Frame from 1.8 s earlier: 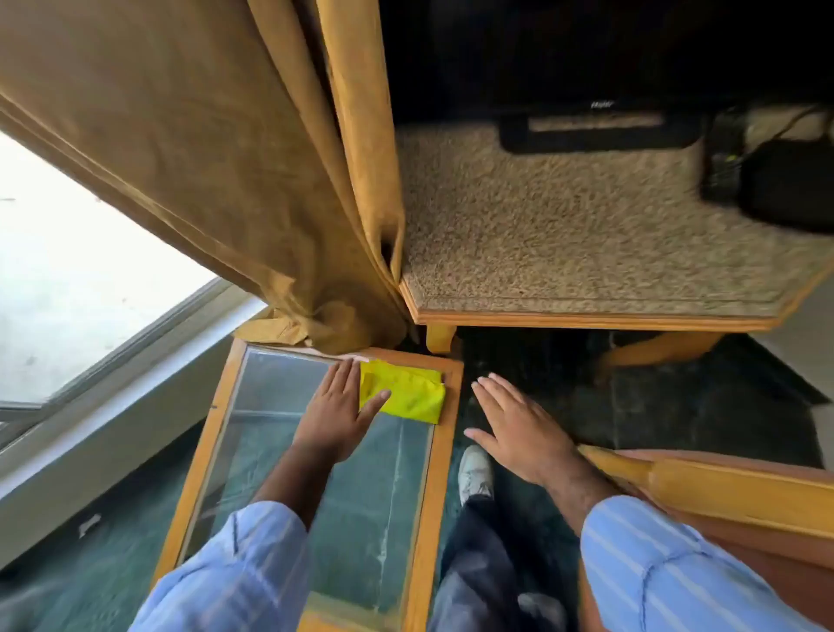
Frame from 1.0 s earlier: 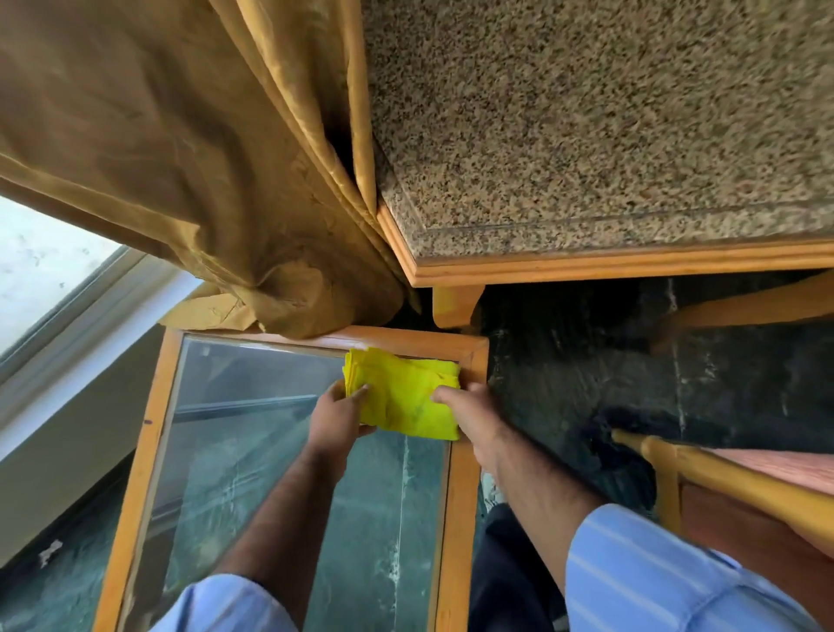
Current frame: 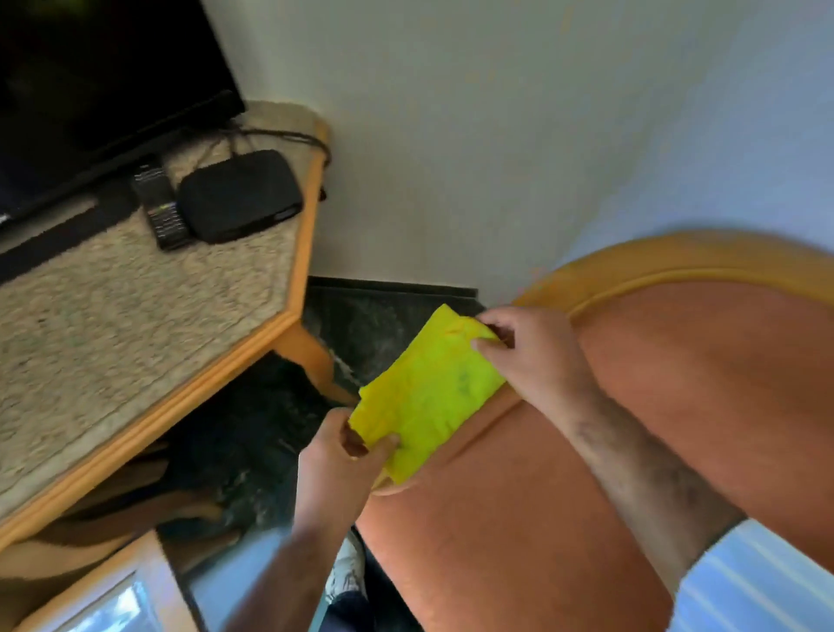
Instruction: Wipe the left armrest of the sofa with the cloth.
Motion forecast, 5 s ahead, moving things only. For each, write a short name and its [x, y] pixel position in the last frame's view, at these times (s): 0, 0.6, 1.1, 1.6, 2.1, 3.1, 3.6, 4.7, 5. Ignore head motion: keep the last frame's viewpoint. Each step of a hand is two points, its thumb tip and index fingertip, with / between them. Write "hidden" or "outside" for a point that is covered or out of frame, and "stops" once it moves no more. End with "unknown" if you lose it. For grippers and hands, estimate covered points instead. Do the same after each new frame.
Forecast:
yellow cloth: [427, 391] [448, 389] [430, 407] [424, 420] [415, 428] [450, 393] [473, 378] [442, 405] [455, 411]
left hand: [391, 438]/[367, 420] [473, 425]/[471, 366] [430, 448]/[436, 398] [412, 465]/[418, 416] [401, 473]/[409, 425] [426, 452]/[432, 401] [457, 425]/[460, 375] [419, 418]/[409, 401] [423, 426]/[417, 414]
right hand: [473, 343]/[469, 330] [500, 299]/[524, 256] [498, 294]/[517, 259] [499, 295]/[518, 260] [498, 296]/[516, 259] [501, 295]/[514, 254] [502, 293]/[516, 253] [489, 365]/[500, 386] [495, 390]/[514, 388]

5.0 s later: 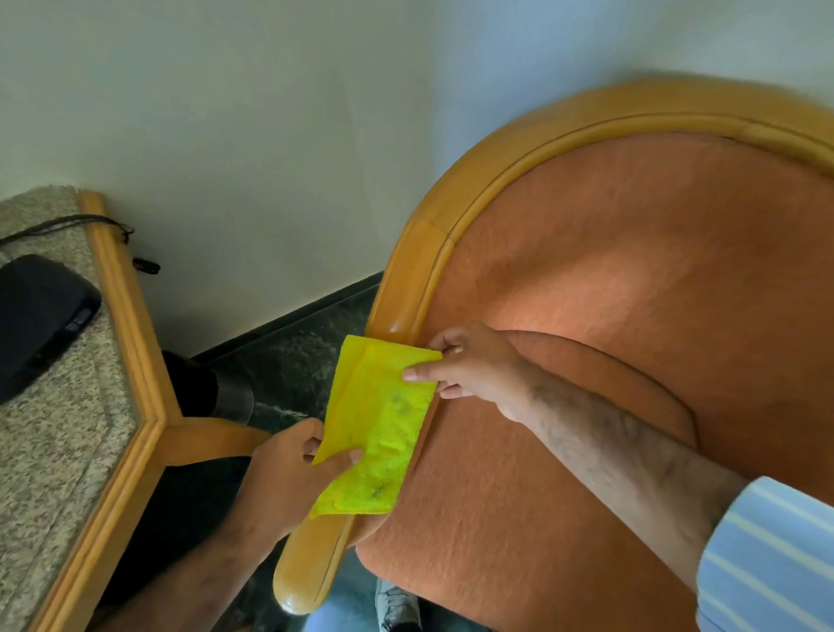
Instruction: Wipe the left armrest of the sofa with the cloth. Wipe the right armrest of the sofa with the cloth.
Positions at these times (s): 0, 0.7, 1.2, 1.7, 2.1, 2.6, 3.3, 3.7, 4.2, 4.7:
yellow cloth: [374, 425] [797, 539] outside outside outside outside outside outside outside outside
left hand: [357, 454]/[347, 445] [786, 587]/[752, 546] outside outside outside outside outside outside outside outside
right hand: [404, 380]/[423, 366] outside outside outside outside outside outside outside outside outside

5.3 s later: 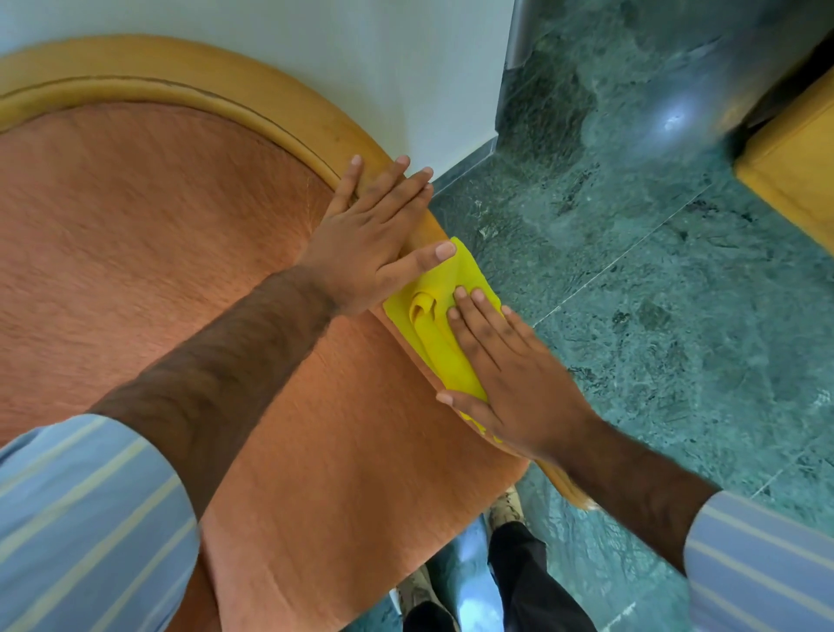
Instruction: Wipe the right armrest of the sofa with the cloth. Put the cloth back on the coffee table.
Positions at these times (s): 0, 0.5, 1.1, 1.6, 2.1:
yellow cloth: [450, 328] [481, 342] [241, 379] outside outside
left hand: [446, 247]/[427, 189] [426, 300]/[395, 298] [137, 403]/[91, 412] outside outside
right hand: [443, 387]/[456, 310] [513, 383]/[542, 375] [322, 384]/[330, 340] outside outside

